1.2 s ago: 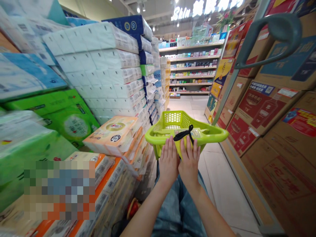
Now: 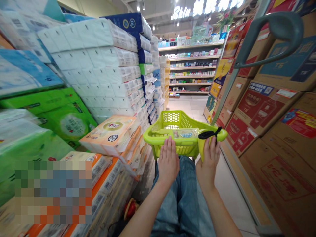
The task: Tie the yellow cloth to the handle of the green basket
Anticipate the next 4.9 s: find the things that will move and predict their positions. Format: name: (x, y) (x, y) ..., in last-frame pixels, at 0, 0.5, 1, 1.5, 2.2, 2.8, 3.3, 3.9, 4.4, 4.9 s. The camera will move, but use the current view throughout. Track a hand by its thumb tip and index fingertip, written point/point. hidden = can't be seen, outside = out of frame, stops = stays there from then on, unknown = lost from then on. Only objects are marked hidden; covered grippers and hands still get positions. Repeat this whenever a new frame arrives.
yellow cloth with black strap: (206, 142) (201, 143) (181, 143) (210, 143) (210, 143) (189, 144) (180, 144) (205, 143) (203, 144) (179, 144)
right hand: (202, 157)/(208, 139) (201, 157)/(203, 140) (184, 158)/(183, 141) (206, 157)/(212, 139) (207, 157)/(211, 140) (194, 157)/(191, 142) (183, 158)/(183, 141) (202, 159)/(207, 140) (202, 158)/(204, 141) (182, 157)/(180, 141)

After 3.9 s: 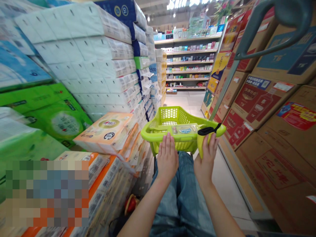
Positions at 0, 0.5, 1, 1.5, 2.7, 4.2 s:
yellow cloth with black strap: (204, 138) (202, 140) (178, 140) (203, 138) (187, 141) (179, 142)
right hand: (201, 154)/(206, 135) (201, 153)/(203, 136) (181, 153)/(179, 137) (199, 152)/(205, 135) (191, 154)/(189, 137) (182, 154)/(178, 139)

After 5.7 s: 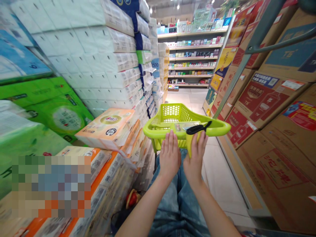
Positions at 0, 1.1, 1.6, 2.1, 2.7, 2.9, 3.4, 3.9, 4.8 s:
yellow cloth with black strap: (194, 136) (189, 141) (198, 136) (211, 139) (185, 141) (204, 139) (181, 140) (212, 139) (211, 137)
right hand: (190, 151)/(196, 135) (193, 151)/(189, 138) (194, 150)/(200, 134) (209, 151)/(211, 136) (188, 152)/(184, 139) (205, 152)/(206, 137) (183, 152)/(183, 137) (211, 152)/(215, 136) (208, 152)/(213, 135)

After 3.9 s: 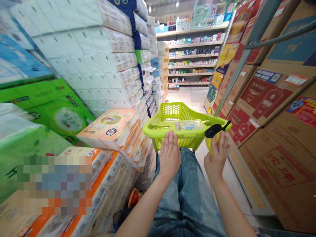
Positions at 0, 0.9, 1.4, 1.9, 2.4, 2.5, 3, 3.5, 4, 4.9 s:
yellow cloth with black strap: (212, 137) (211, 136) (187, 141) (196, 137) (214, 135) (216, 135) (203, 133) (226, 129) (212, 132) (203, 134)
left hand: (177, 147)/(175, 133) (177, 147)/(175, 133) (176, 148)/(175, 134) (176, 148)/(174, 134) (177, 147)/(175, 133) (177, 147)/(175, 133) (177, 148)/(175, 134) (175, 148)/(177, 134) (163, 141)/(167, 126) (160, 134)/(164, 121)
right hand: (211, 151)/(214, 134) (208, 151)/(213, 133) (193, 152)/(188, 139) (193, 151)/(197, 135) (212, 150)/(215, 131) (210, 150)/(217, 131) (206, 147)/(202, 130) (231, 137)/(222, 124) (218, 139)/(209, 128) (210, 147)/(203, 130)

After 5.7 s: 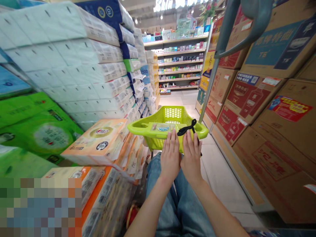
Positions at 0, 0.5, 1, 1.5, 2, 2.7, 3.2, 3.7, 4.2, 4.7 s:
yellow cloth with black strap: (186, 137) (212, 139) (187, 136) (205, 134) (188, 136) (186, 135) (205, 135) (199, 138) (187, 136) (197, 136)
right hand: (186, 151)/(184, 135) (210, 148)/(217, 131) (186, 150)/(185, 136) (203, 149)/(209, 128) (187, 150)/(187, 134) (187, 150)/(183, 133) (204, 152)/(207, 130) (200, 152)/(200, 135) (185, 151)/(186, 135) (196, 151)/(196, 133)

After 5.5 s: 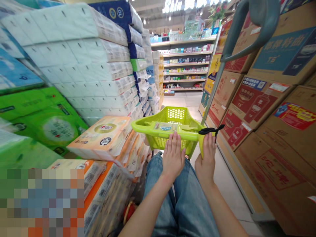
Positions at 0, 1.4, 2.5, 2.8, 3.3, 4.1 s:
yellow cloth with black strap: (204, 138) (207, 137) (196, 141) (197, 139) (205, 139) (198, 138)
right hand: (201, 153)/(205, 135) (207, 152)/(207, 134) (198, 154)/(195, 137) (194, 153)/(197, 135) (203, 155)/(206, 135) (195, 153)/(197, 135)

